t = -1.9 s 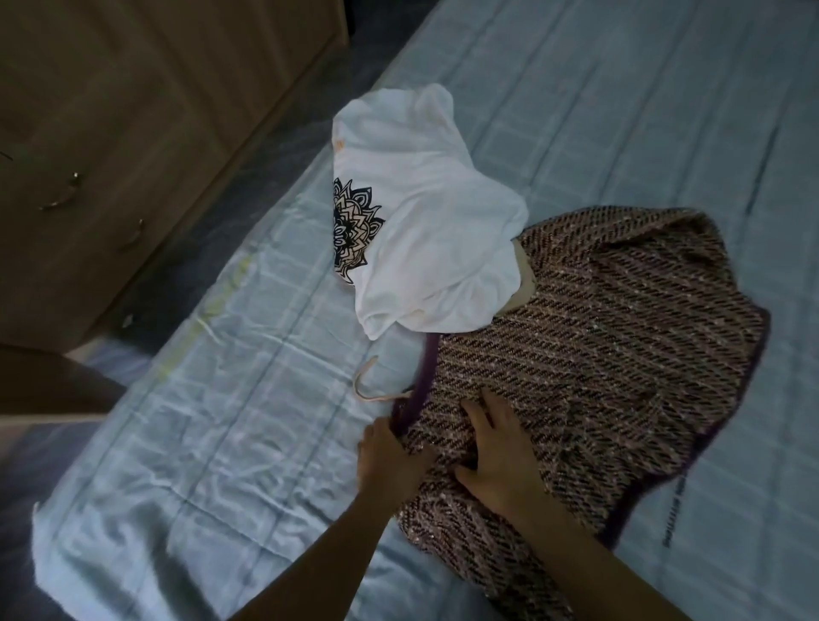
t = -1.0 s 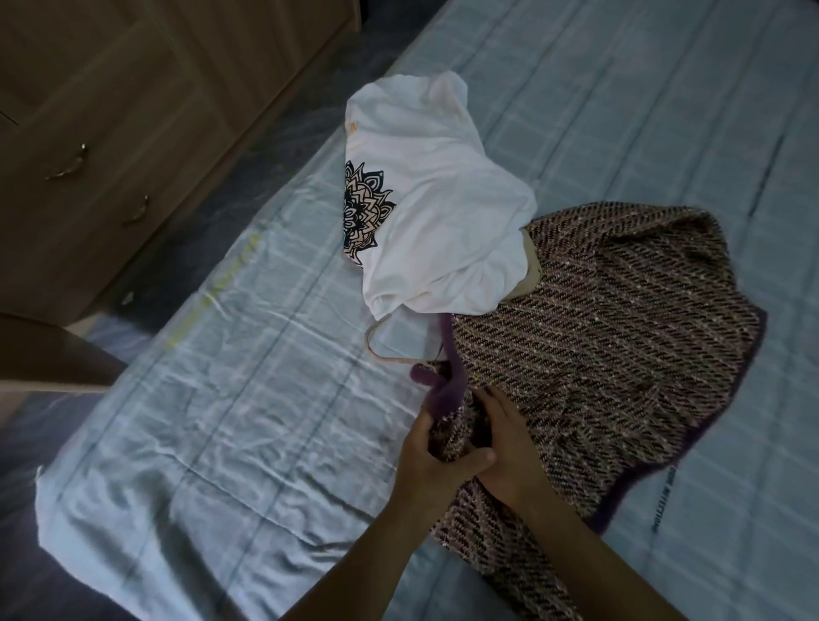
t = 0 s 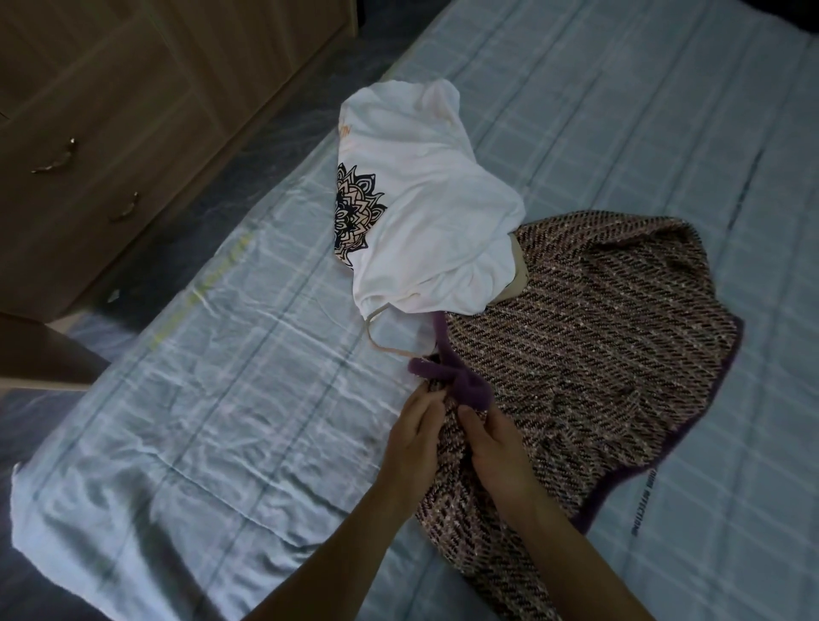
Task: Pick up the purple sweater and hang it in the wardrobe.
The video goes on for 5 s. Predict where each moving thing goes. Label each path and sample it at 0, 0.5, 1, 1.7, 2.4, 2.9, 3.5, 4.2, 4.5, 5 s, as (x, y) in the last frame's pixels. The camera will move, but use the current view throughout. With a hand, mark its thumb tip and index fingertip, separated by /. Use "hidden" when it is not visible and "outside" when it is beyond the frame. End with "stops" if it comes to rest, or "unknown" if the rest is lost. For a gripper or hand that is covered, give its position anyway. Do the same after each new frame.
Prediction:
purple tweed sweater on a pink hanger: (569, 378) (585, 395) (736, 543) hidden hidden hidden hidden hidden hidden hidden
left hand: (444, 400)/(460, 384) (477, 389)/(440, 335) (566, 483)/(558, 351) unknown
right hand: (462, 405)/(446, 388) (480, 400)/(468, 367) (559, 535)/(565, 466) unknown

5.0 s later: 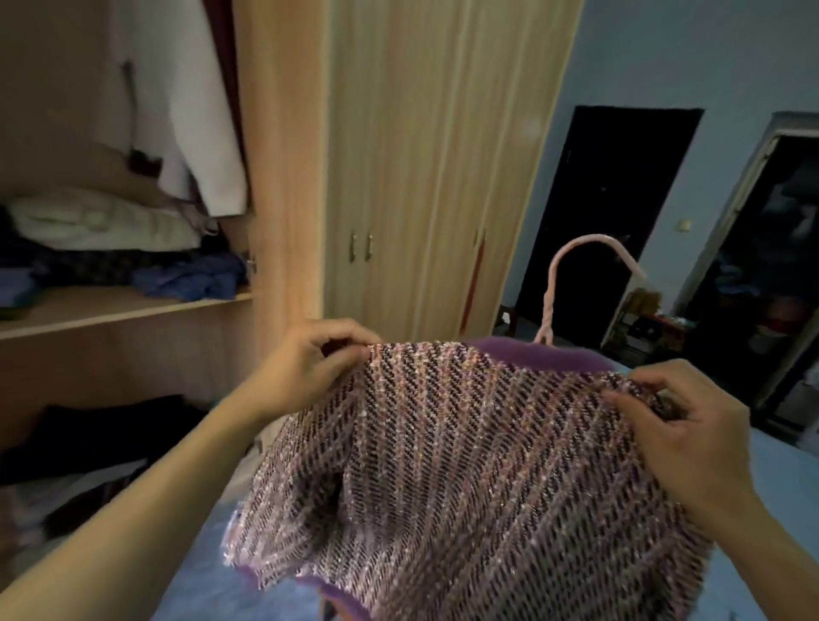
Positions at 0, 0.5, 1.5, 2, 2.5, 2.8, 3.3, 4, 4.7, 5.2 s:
purple tweed sweater on a pink hanger: (480, 480) (434, 469) (436, 452) (408, 448) (397, 445) (381, 449) (371, 463) (275, 459) (188, 429) (224, 374)
left hand: (367, 351)/(384, 347) (349, 372)/(353, 335) (338, 336)/(335, 320) (295, 351)/(289, 341) (300, 358)/(303, 353) (295, 356)/(299, 352) (310, 374)/(309, 362) (177, 372)/(188, 353) (109, 354)/(110, 342) (171, 347)/(170, 340)
right hand: (608, 393)/(618, 385) (524, 366)/(539, 357) (542, 407)/(546, 390) (519, 381)/(523, 371) (481, 370)/(472, 351) (452, 369)/(444, 366) (414, 366)/(411, 360) (351, 331)/(348, 319) (174, 318)/(213, 257) (212, 245)/(214, 254)

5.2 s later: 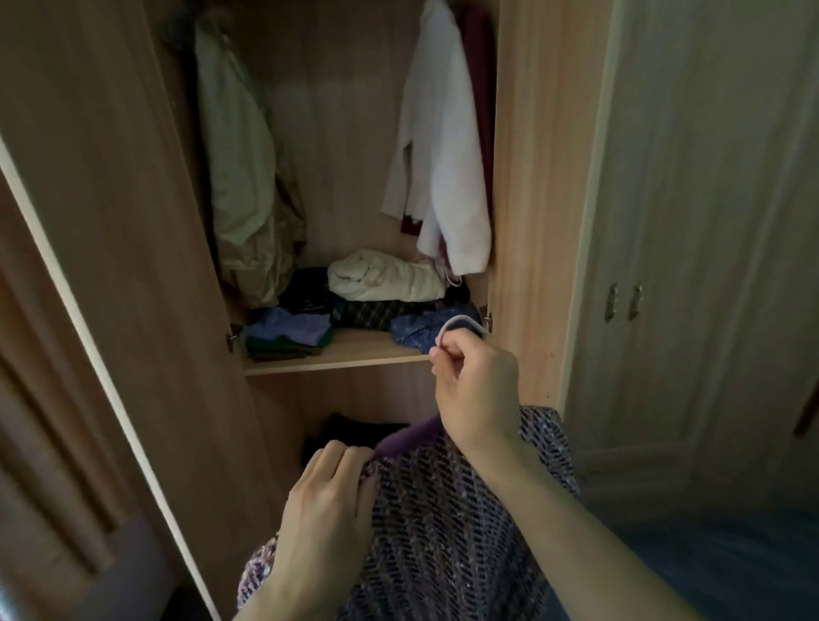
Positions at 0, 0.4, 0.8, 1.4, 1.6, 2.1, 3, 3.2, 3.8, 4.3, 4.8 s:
purple tweed sweater on a pink hanger: (429, 531) (409, 491) (370, 422) (373, 390) (377, 372) (379, 330) (346, 220) (356, 191) (367, 150) (380, 115) (407, 88)
left hand: (379, 472)/(380, 463) (372, 440)/(373, 429) (302, 370)/(310, 372) (345, 323)/(356, 312) (348, 306)/(355, 299) (343, 274)/(348, 266) (311, 173)/(314, 166) (318, 136)/(316, 130) (332, 97)/(329, 92) (345, 59)/(344, 55) (374, 22)/(374, 21)
right hand: (438, 345)/(438, 357) (398, 316)/(392, 321) (376, 292)/(361, 290) (384, 272)/(371, 267) (394, 258)/(383, 252) (409, 293)/(413, 266) (389, 177)/(388, 172) (402, 142)/(396, 136) (405, 92)/(399, 86) (408, 44)/(403, 39) (422, 1)/(420, 2)

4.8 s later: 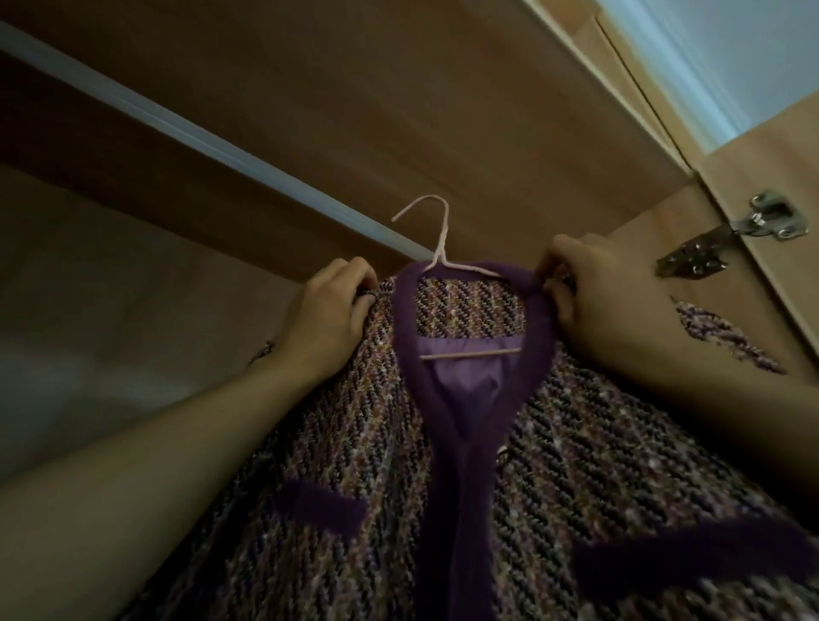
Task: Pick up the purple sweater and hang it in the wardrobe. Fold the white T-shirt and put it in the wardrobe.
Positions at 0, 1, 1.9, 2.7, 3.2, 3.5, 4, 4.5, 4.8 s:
purple tweed sweater on a pink hanger: (461, 467) (502, 552) outside outside outside outside hidden hidden hidden
left hand: (369, 292)/(372, 287) (419, 420)/(400, 380) (447, 605)/(436, 533) outside/(375, 619) unknown
right hand: (550, 277)/(545, 276) (535, 435)/(534, 359) outside/(596, 577) outside unknown

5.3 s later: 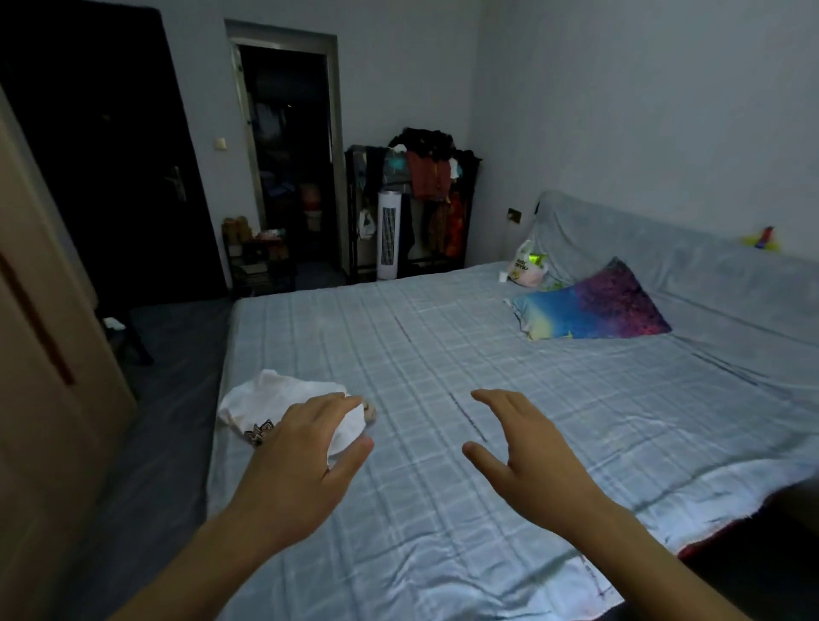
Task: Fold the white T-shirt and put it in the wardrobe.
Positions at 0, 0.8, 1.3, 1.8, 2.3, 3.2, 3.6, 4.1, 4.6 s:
white T-shirt with black mandala print: (288, 403) (288, 403) (288, 403) (288, 403) (288, 403) (304, 392) (323, 370) (352, 383) (377, 375)
left hand: (369, 440)/(365, 400) (351, 376)/(338, 361) (370, 377)/(347, 376) (365, 383)/(348, 383) (328, 425)/(316, 426) (319, 399)/(320, 395) (339, 354)/(342, 352) (347, 312)/(349, 313) (364, 308)/(366, 307)
right hand: (463, 441)/(472, 388) (413, 367)/(414, 338) (417, 369)/(410, 349) (409, 366)/(403, 350) (375, 390)/(370, 381) (374, 400)/(369, 392) (362, 379)/(356, 362) (377, 348)/(378, 353) (405, 311)/(404, 313)

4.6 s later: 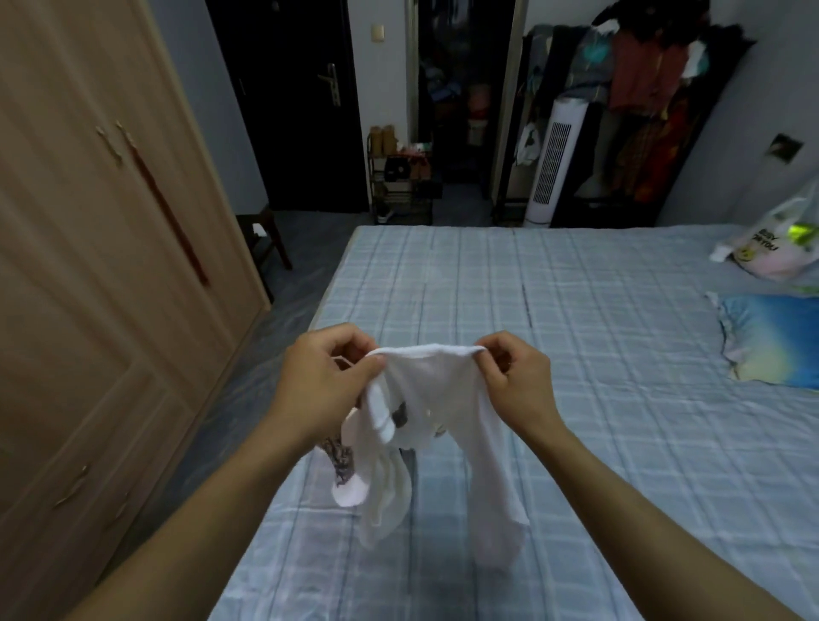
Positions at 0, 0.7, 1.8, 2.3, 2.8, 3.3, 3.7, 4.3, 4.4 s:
white T-shirt with black mandala print: (416, 429) (418, 463) (428, 464) (411, 452) (433, 433) (462, 410) (434, 456) (427, 477) (424, 477)
left hand: (380, 355)/(379, 360) (412, 350)/(410, 349) (468, 348)/(461, 353) (401, 320)/(397, 322) (370, 292)/(365, 299) (308, 185)/(296, 204) (295, 288)/(297, 273) (367, 340)/(362, 337) (390, 340)/(387, 339)
right hand: (480, 352)/(474, 358) (440, 401)/(437, 403) (460, 449)/(460, 431) (465, 438)/(475, 448) (527, 385)/(541, 415) (632, 204)/(627, 219) (623, 236)/(622, 253) (518, 325)/(527, 325) (502, 352)/(507, 344)

